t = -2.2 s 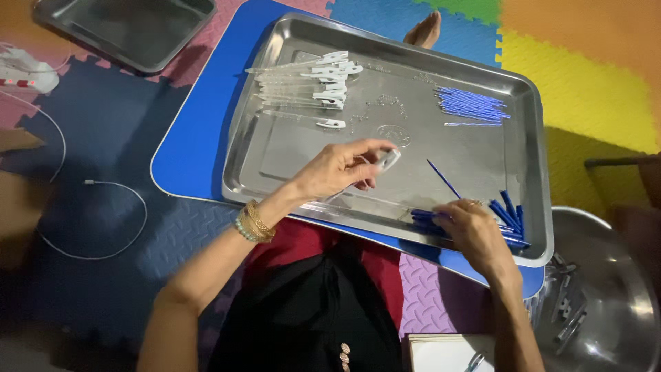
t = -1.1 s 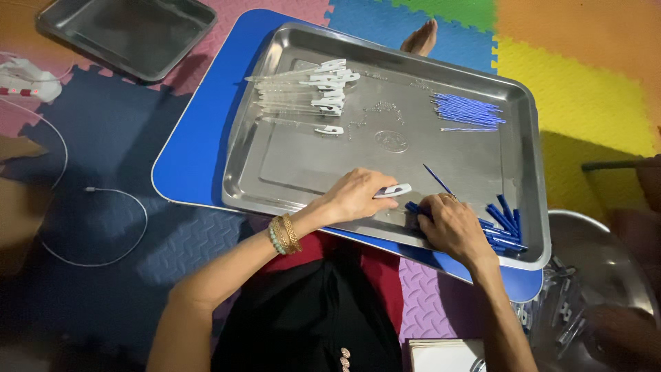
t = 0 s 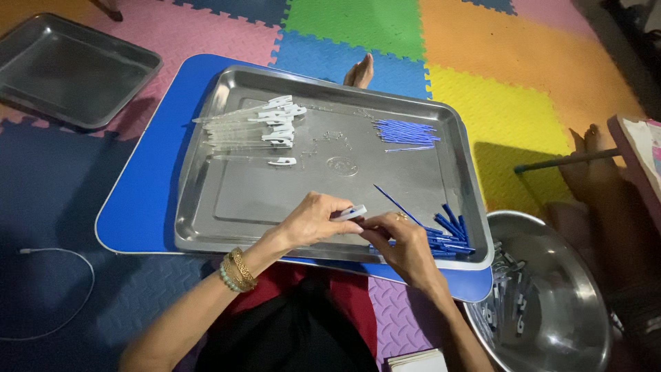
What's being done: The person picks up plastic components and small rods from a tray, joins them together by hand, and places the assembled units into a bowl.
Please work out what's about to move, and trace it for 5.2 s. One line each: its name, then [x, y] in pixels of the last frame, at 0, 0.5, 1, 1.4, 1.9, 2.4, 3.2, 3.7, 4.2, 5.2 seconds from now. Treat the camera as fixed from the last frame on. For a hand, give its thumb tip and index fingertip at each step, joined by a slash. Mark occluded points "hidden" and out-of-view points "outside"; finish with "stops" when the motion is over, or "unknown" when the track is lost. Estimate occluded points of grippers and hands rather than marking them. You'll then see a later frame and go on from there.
clear pen barrel with white clip: [336, 217] [350, 214] [355, 220] [354, 224] [351, 230] [355, 232] [340, 224] [471, 250] hidden hidden
dark blue pen plunger: hidden [422, 213] [411, 214] [406, 220] [393, 227] [384, 230] [366, 215] hidden hidden hidden
clear pen barrel with white clip: [258, 160] [258, 160] [258, 160] [258, 160] [258, 160] [258, 160] [258, 160] [258, 160] [259, 164] [271, 218]
left hand: [359, 229]/[349, 227] [367, 220]/[371, 201] [366, 225]/[382, 209] [362, 232]/[381, 213] [361, 235]/[384, 221] [362, 240]/[384, 225] [353, 233]/[361, 212] [361, 245]/[368, 214] [272, 173]/[275, 166] [300, 164]/[301, 168]
right hand: [362, 234]/[361, 223] [430, 214]/[419, 209] [420, 210]/[410, 211] [412, 214]/[403, 217] [401, 223]/[398, 213] [393, 232]/[405, 228] [400, 233]/[391, 217] [512, 253]/[511, 246] [566, 239]/[588, 237] [401, 209]/[394, 202]

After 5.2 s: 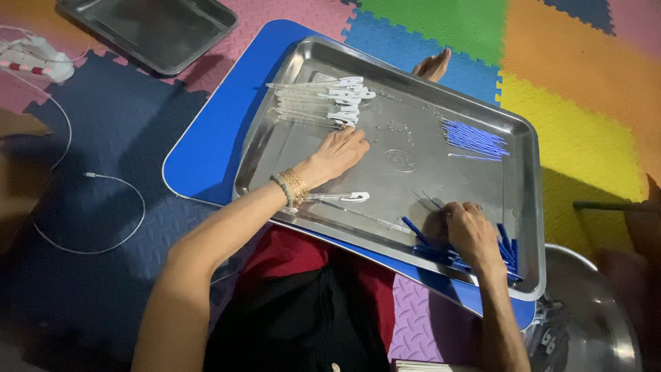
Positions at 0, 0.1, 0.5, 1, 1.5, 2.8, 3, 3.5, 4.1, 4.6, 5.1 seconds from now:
clear pen barrel with white clip: [330, 197] [330, 197] [330, 197] [330, 197] [330, 197] [334, 198] [339, 201] [343, 205] [371, 201] [372, 198] [377, 204]
thin blue ink refill: [438, 206] [436, 206] [426, 205] [392, 202] [392, 204] [396, 214] [394, 215] [390, 219] [408, 198] hidden hidden
left hand: [357, 150]/[357, 154] [355, 150]/[355, 153] [335, 158]/[338, 156] [381, 166]/[380, 157] [387, 171]/[388, 160] [340, 201]/[346, 197] [344, 205]/[351, 198] [346, 210]/[357, 204] [378, 210]/[386, 196] [391, 215]/[391, 200] [402, 216]/[395, 212]
right hand: [451, 219]/[445, 210] [445, 218]/[440, 210] [431, 216]/[427, 207] [396, 218]/[394, 209] [395, 218]/[394, 209] [408, 224]/[398, 216] [408, 229]/[396, 218] [409, 231]/[396, 219] [440, 225]/[439, 213] [416, 228]/[416, 221] [408, 226]/[413, 218]

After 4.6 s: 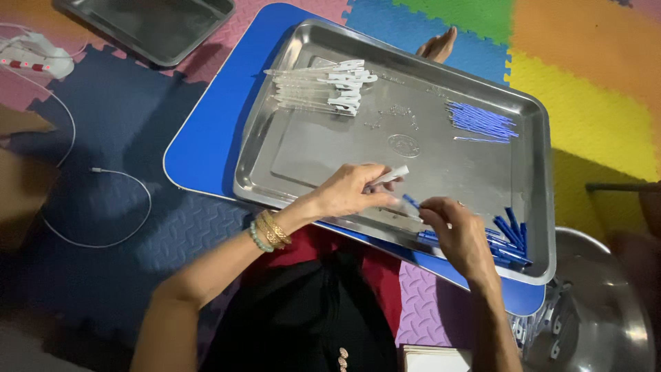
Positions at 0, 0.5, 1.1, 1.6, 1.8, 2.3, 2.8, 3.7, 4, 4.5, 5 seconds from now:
clear pen barrel with white clip: [375, 183] [379, 190] [382, 192] [383, 199] [383, 201] [385, 201] [386, 202] [395, 202] [395, 200] [445, 216] hidden
dark blue pen plunger: [418, 207] [421, 209] [437, 200] [440, 202] [439, 204] [442, 204] [443, 205] [441, 202] [428, 200] [480, 223] hidden
left hand: [396, 201]/[395, 186] [407, 201]/[400, 197] [404, 202]/[401, 203] [402, 208]/[412, 196] [400, 209]/[413, 194] [402, 214]/[411, 196] [398, 215]/[409, 201] [408, 215]/[418, 199] [408, 211]/[419, 199] [435, 228]/[447, 207] [366, 190]/[371, 170]
right hand: [421, 213]/[421, 206] [413, 211]/[418, 203] [458, 203]/[453, 199] [467, 201]/[461, 201] [458, 200]/[454, 199] [445, 200]/[449, 196] [449, 199]/[450, 196] [450, 203]/[453, 197] [435, 207]/[432, 196] [466, 220]/[453, 203] unknown

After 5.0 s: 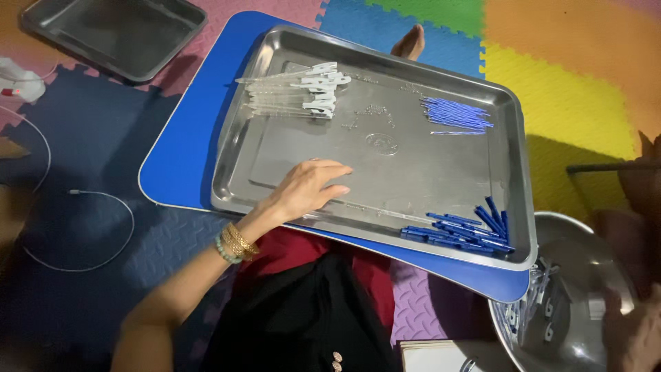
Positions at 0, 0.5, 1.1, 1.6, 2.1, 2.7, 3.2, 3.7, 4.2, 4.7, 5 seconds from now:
thin blue ink refill: [458, 133] [459, 134] [460, 167] [437, 192] [390, 211] [391, 206] [390, 200] [389, 196] [376, 191] [383, 191] [374, 154]
clear pen barrel with white clip: hidden hidden hidden hidden hidden hidden [299, 114] [300, 125] [326, 163] [351, 185] [361, 166]
left hand: [347, 190]/[352, 169] [450, 219]/[456, 215] [378, 151]/[375, 150] [373, 210]/[373, 194] [372, 179]/[379, 170] [381, 183]/[386, 175] [333, 139]/[336, 123] [320, 128]/[323, 127] [335, 175]/[347, 167] [364, 187]/[369, 184] [367, 172]/[381, 149]

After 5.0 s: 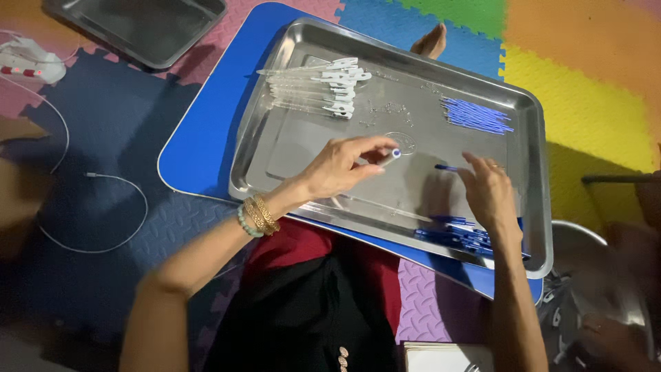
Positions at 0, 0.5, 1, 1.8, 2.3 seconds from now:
dark blue pen plunger: [451, 168] [449, 178] [429, 201] [446, 194] [448, 199]
clear pen barrel with white clip: [376, 164] [379, 172] [387, 184] [384, 191] [388, 200]
left hand: [382, 170]/[397, 147] [389, 180]/[403, 152] [407, 197]/[416, 175] [404, 208]/[415, 187] [402, 212]/[413, 195]
right hand: [463, 171]/[462, 155] [452, 186]/[455, 179] [437, 205]/[434, 195] [457, 193]/[453, 186] [446, 196]/[452, 187]

